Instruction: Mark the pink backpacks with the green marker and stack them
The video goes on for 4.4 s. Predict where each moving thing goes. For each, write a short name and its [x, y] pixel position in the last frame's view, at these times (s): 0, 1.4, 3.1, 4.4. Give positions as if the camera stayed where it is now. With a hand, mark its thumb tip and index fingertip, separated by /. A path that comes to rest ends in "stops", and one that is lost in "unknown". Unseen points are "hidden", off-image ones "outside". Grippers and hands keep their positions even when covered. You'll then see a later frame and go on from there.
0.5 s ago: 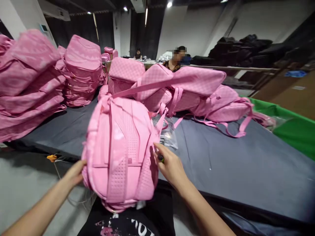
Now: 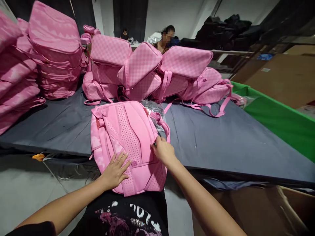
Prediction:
pink camouflage backpack: [129, 146] [134, 154] [134, 145] [123, 145]
green marker: [155, 144] hidden [166, 149] [154, 132]
left hand: [130, 175]/[133, 161] [137, 135]/[135, 133] [150, 140]/[145, 139] [140, 135]/[139, 137]

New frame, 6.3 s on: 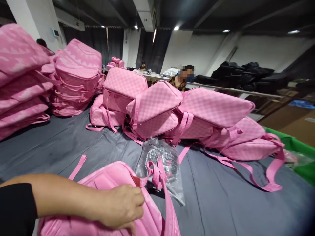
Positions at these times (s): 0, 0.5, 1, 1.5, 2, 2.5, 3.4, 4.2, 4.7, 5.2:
pink camouflage backpack: [106, 203] [103, 188] outside [40, 223] [51, 210] [30, 219] [34, 226] [56, 211] [60, 209] [58, 208]
green marker: hidden hidden hidden [72, 235] [90, 218] [67, 214] [48, 225] [101, 163] [103, 164] [78, 191]
left hand: outside/[134, 214] [113, 206]/[113, 189] [61, 210]/[60, 200] [76, 198]/[77, 190] [77, 198]/[75, 196] [73, 173]/[80, 171] [76, 189]/[95, 163] [82, 174]/[97, 153] [85, 175]/[98, 151] [85, 169]/[98, 152]

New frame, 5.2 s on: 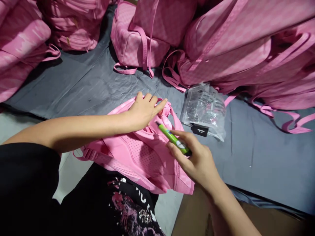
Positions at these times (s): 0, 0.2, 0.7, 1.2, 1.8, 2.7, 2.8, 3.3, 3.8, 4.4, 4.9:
pink camouflage backpack: [138, 147] [139, 148] [136, 145] [136, 146] [137, 158] [142, 151] [140, 151] [138, 148] [137, 148] [125, 145] [128, 143]
green marker: [173, 138] [163, 134] [150, 128] [151, 129] [142, 139] [137, 129] [138, 130] [132, 126] [132, 125] [171, 125] [242, 146]
left hand: [151, 117]/[165, 99] [151, 115]/[165, 100] [152, 117]/[165, 100] [150, 117]/[164, 101] [117, 125]/[143, 93] [117, 113]/[135, 89] [118, 113]/[135, 91] [120, 112]/[136, 92] [121, 112]/[135, 91] [121, 109]/[133, 91] [121, 110]/[132, 92]
right hand: [171, 144]/[169, 130] [163, 138]/[154, 132] [169, 140]/[153, 131] [166, 140]/[151, 130] [150, 146]/[138, 136] [139, 134]/[135, 124] [140, 133]/[137, 124] [134, 129]/[131, 122] [133, 128]/[130, 121] [180, 130]/[171, 125] [245, 149]/[230, 143]

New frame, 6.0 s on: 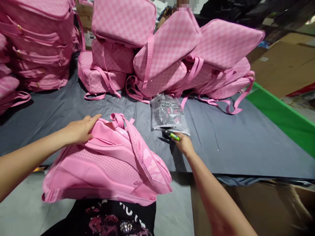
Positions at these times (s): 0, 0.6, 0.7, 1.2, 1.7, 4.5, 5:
pink camouflage backpack: [106, 164] [103, 167] [103, 165] [110, 167] [103, 170] hidden hidden
green marker: [173, 136] [165, 142] [169, 137] [139, 135] [99, 150] hidden hidden
black card tag: [166, 134] [166, 136] [164, 134] [122, 135] hidden hidden hidden
left hand: [92, 134]/[99, 116] [90, 136]/[98, 116] [91, 135]/[98, 116] [95, 139]/[100, 114] [81, 151]/[79, 127] outside unknown
right hand: [172, 137]/[171, 136] [172, 139]/[170, 140] [174, 138]/[171, 139] [128, 135]/[128, 135] [106, 150]/[105, 152] unknown

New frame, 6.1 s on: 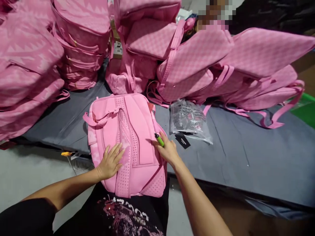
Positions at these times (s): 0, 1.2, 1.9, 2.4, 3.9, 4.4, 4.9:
pink camouflage backpack: [127, 144] [132, 146] [134, 138] [132, 136] [126, 134] stops
green marker: [159, 140] [163, 157] [167, 161] [187, 143] [169, 131] [170, 131] [167, 130]
left hand: [120, 164]/[124, 152] [165, 145]/[158, 136] [163, 134]/[155, 127] [159, 140]/[155, 130] [156, 135]/[151, 131] stops
right hand: [156, 143]/[158, 138] [165, 152]/[165, 146] [165, 153]/[165, 147] [173, 145]/[181, 139] [163, 128]/[163, 130] stops

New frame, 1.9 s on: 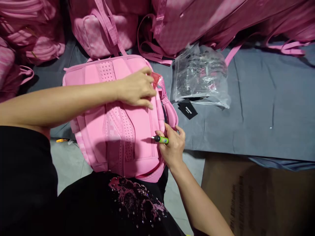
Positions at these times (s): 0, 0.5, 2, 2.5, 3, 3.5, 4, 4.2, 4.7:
pink camouflage backpack: [117, 118] [115, 117] [109, 114] [110, 114] [110, 115] [88, 119] [126, 169] [130, 173] [141, 175]
green marker: [161, 140] [189, 116] [162, 103] [163, 101] [160, 101] [160, 145] [143, 157] [145, 157] [149, 156]
left hand: [154, 107]/[144, 98] [150, 116]/[145, 103] [146, 109]/[141, 105] [146, 109]/[142, 105] [145, 109]/[141, 104] [128, 112]/[113, 92] [121, 160]/[118, 147] [114, 155]/[115, 145] [124, 131]/[131, 114]
right hand: [159, 130]/[160, 123] [168, 121]/[181, 110] [153, 100]/[155, 102] [153, 98]/[154, 101] [153, 98]/[154, 102] [155, 149]/[145, 145] [132, 154]/[128, 157] [138, 151]/[134, 155] [141, 152]/[137, 157]

